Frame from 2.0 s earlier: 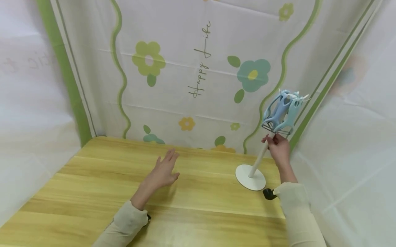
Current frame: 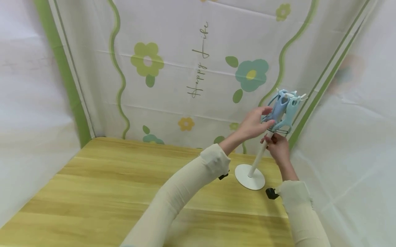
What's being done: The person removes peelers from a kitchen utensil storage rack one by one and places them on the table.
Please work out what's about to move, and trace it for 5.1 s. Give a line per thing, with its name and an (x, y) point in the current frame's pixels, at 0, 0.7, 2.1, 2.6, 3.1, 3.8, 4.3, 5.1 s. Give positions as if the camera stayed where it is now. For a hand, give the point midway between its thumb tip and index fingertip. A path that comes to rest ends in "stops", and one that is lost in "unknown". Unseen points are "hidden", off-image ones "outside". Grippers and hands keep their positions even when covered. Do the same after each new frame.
periwinkle blue peeler: (278, 111) (278, 112) (264, 125) (256, 134) (248, 144) (240, 159) (234, 168) (230, 178)
left hand: (275, 114) (279, 117) (266, 130) (259, 139) (251, 149) (242, 164) (236, 172) (232, 183)

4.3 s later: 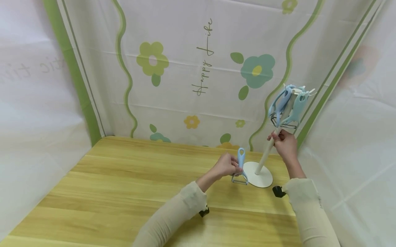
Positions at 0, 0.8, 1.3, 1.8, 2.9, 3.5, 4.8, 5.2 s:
periwinkle blue peeler: (241, 166) (237, 176) (236, 181) (235, 185) (232, 189) stops
left hand: (243, 170) (239, 180) (237, 186) (235, 190) (230, 188) (233, 185) (273, 147) (283, 130)

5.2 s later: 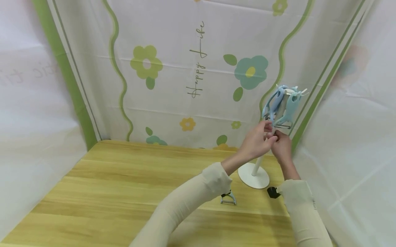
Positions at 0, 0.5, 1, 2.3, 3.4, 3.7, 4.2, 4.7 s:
mint green peeler: (290, 111) (290, 111) (294, 114) (284, 121) (261, 140) (256, 145) (247, 151) (236, 157)
left hand: (276, 130) (291, 114) (294, 114) (286, 127) (265, 142) (259, 147) (250, 153) (239, 159)

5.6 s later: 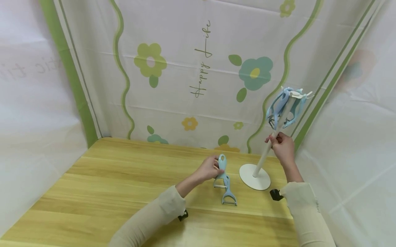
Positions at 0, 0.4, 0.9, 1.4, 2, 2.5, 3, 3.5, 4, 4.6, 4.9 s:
mint green peeler: (222, 171) (217, 178) (215, 184) (215, 188) stops
dusty blue peeler: hidden hidden hidden hidden hidden (278, 109) (280, 112) (285, 112) stops
left hand: (224, 167) (218, 173) (216, 181) (214, 187) (214, 184) (213, 179) (213, 176) (214, 174) (215, 173) (247, 146) (264, 121)

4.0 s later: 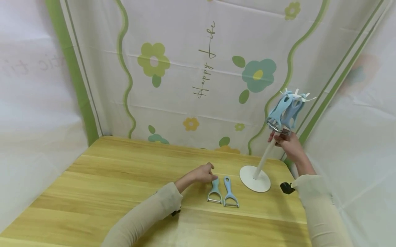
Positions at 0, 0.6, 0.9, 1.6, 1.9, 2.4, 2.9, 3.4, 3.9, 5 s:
sky blue peeler: (278, 111) (279, 112) (279, 112) (281, 111) (280, 110) (276, 110) (262, 119) (252, 129) (245, 136) (222, 154)
left hand: (216, 174) (249, 148) (267, 123) (283, 107) (283, 107) (278, 109) (265, 119) (255, 128) (247, 135) (224, 154)

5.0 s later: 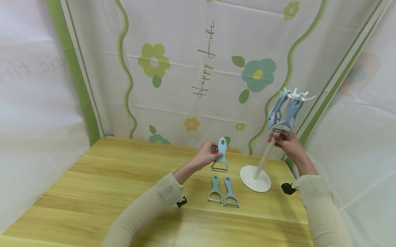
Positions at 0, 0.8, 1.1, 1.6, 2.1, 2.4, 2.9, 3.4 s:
sky blue peeler: (222, 154) (207, 172) (204, 177) (200, 182) (200, 185) (200, 185) (200, 189) (200, 189)
left hand: (224, 154) (208, 169) (205, 173) (201, 181) (199, 184) (198, 184) (204, 172) (231, 159)

